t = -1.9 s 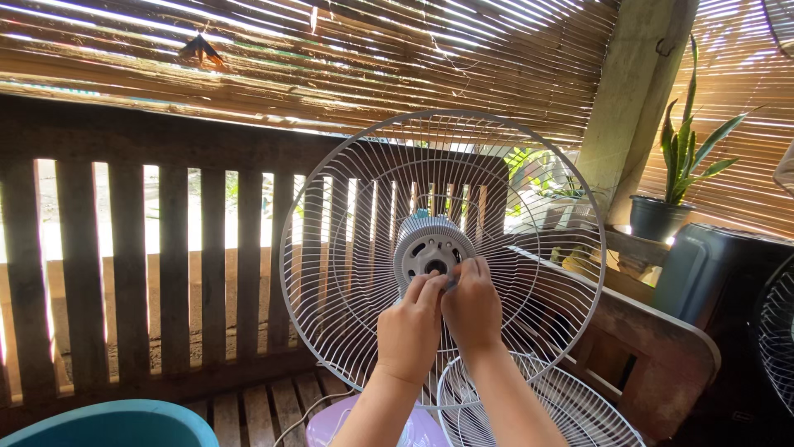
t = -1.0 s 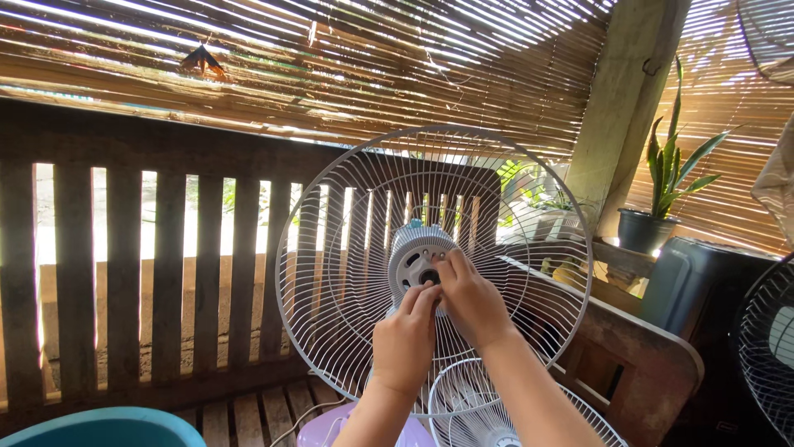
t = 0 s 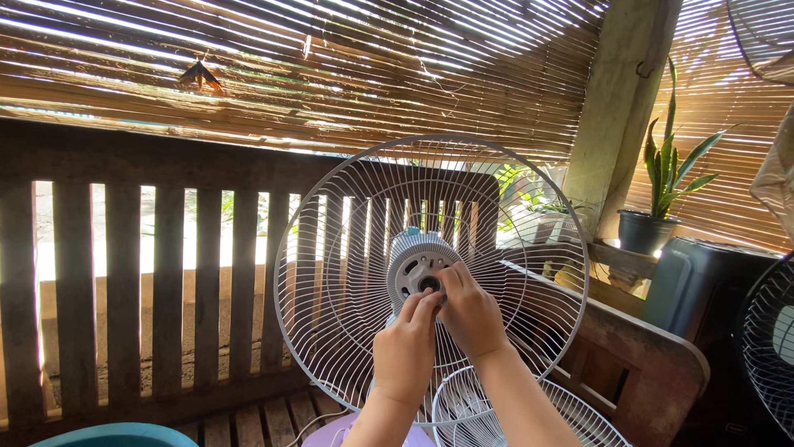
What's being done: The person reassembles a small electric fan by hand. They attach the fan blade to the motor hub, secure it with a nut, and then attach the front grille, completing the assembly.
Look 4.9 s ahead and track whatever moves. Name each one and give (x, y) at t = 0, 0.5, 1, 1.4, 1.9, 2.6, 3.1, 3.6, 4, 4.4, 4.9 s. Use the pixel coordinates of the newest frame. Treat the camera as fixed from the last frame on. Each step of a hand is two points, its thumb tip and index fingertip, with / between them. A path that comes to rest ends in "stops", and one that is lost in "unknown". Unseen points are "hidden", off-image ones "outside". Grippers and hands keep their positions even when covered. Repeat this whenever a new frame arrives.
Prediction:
right hand: (438, 294)/(440, 276) (441, 295)/(455, 271) (429, 315)/(439, 299) (446, 304)/(449, 290) (454, 299)/(444, 272) (437, 313)/(448, 269) (433, 315)/(448, 283) (436, 312)/(451, 281) (434, 320)/(448, 292) (444, 315)/(447, 286) (439, 310)/(446, 270)

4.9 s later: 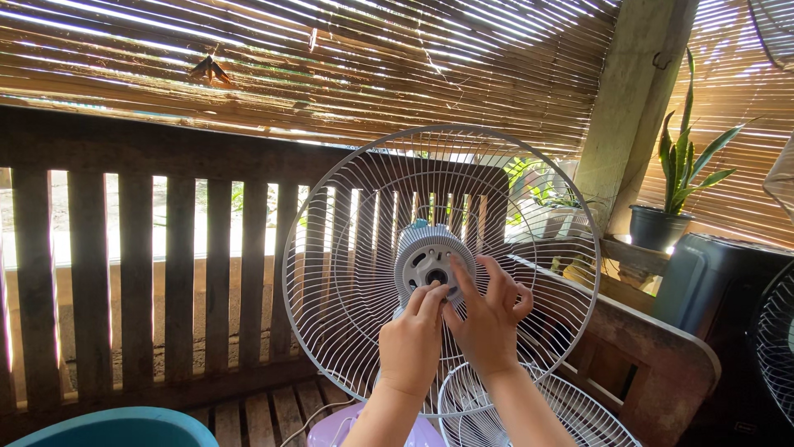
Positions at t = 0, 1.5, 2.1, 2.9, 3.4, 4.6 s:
right hand: (447, 303)/(454, 263) (440, 297)/(456, 274) (442, 299)/(444, 260) (439, 297)/(447, 269) (447, 291)/(445, 269) (440, 285)/(446, 271)

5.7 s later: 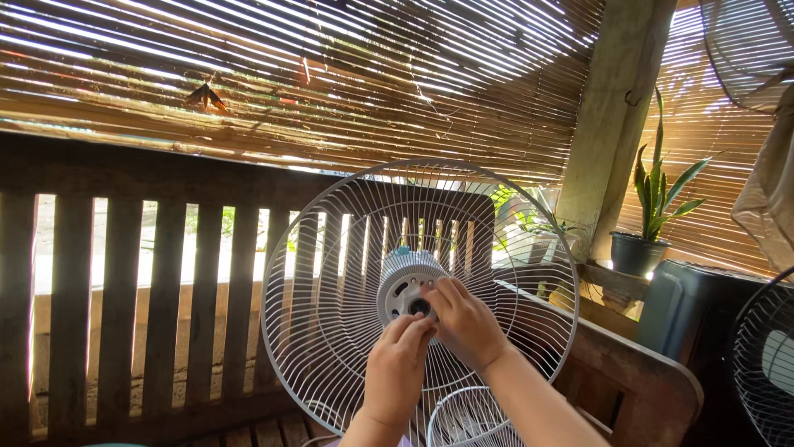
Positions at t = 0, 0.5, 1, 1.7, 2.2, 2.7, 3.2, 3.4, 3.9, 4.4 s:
left hand: (430, 333)/(428, 322) (432, 339)/(429, 323) (433, 344)/(421, 304) (421, 355)/(402, 294) (423, 350)/(404, 306) stops
right hand: (435, 318)/(426, 292) (439, 323)/(440, 305) (429, 348)/(454, 307) (442, 343)/(451, 314) (443, 335)/(443, 313) (439, 341)/(440, 311) (436, 340)/(444, 308) stops

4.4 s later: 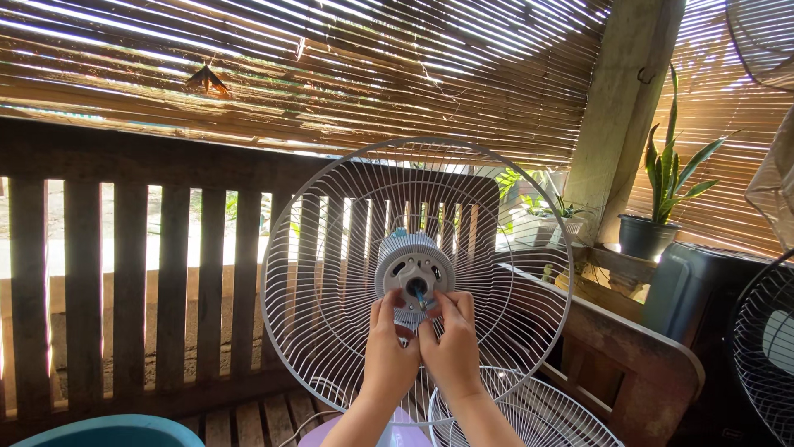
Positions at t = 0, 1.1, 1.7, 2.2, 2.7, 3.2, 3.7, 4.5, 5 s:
grey plastic locking nut: (417, 287) (408, 284) (400, 281) (401, 279) (403, 278) (400, 277) (396, 275) stops
left hand: (419, 334)/(400, 288) (417, 340)/(399, 291) (412, 322)/(388, 283) (426, 310)/(418, 291) (422, 308)/(421, 291) (419, 306)/(417, 288) stops
right hand: (427, 321)/(437, 294) (412, 308)/(428, 264) (402, 299)/(429, 273) (419, 306)/(439, 284) (431, 305)/(442, 295) (420, 309)/(440, 289) (440, 298)/(436, 270) (425, 294)/(429, 270) (423, 309)/(434, 280)

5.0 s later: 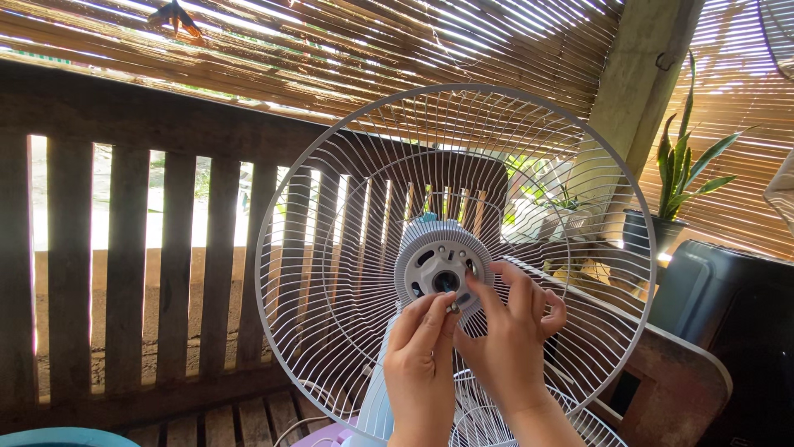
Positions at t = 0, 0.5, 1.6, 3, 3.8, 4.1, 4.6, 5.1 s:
grey plastic locking nut: (445, 282) (447, 282) (452, 282) (496, 320) (496, 320) (496, 320) hidden hidden
turquoise three-wing fan blade: hidden hidden hidden outside (443, 405) (471, 367) (459, 340) (461, 337)
left hand: (454, 317)/(449, 296) (435, 334)/(408, 284) (439, 343)/(417, 273) outside/(224, 429) outside/(414, 401) (472, 419)/(447, 354) (445, 382)/(439, 349) (450, 374)/(439, 336)
right hand: (455, 320)/(471, 282) (462, 313)/(467, 270) (457, 316)/(474, 283) outside outside/(728, 432) (488, 430)/(533, 379) (452, 394)/(496, 307) (451, 385)/(498, 307)

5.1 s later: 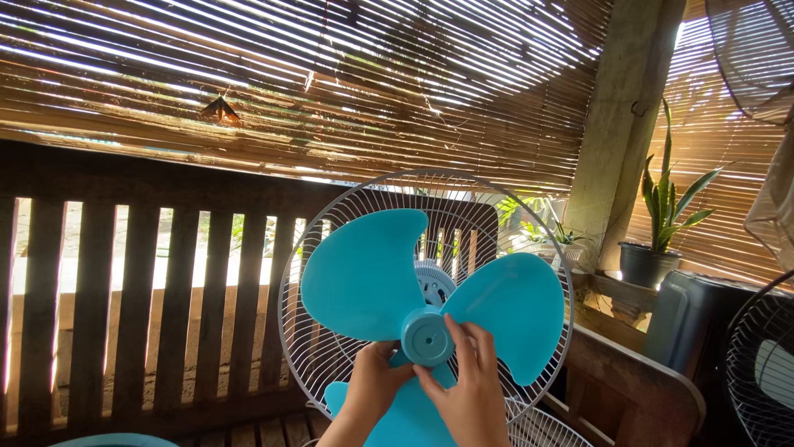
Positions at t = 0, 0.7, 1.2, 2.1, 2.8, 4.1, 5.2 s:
turquoise three-wing fan blade: (428, 338) (427, 340) (429, 329) (425, 323) (429, 325) (423, 319) (419, 323)
left hand: (422, 367)/(416, 340) (421, 370)/(418, 344) (424, 357)/(422, 332) (417, 350)/(409, 319) (339, 403)/(319, 396) (373, 415)/(367, 388) (363, 411)/(361, 397)
right hand: (419, 371)/(448, 314) (417, 369)/(450, 316) (418, 361)/(451, 306) (415, 351)/(445, 301) (416, 351)/(450, 307) (408, 346)/(438, 293) (402, 351)/(419, 292)

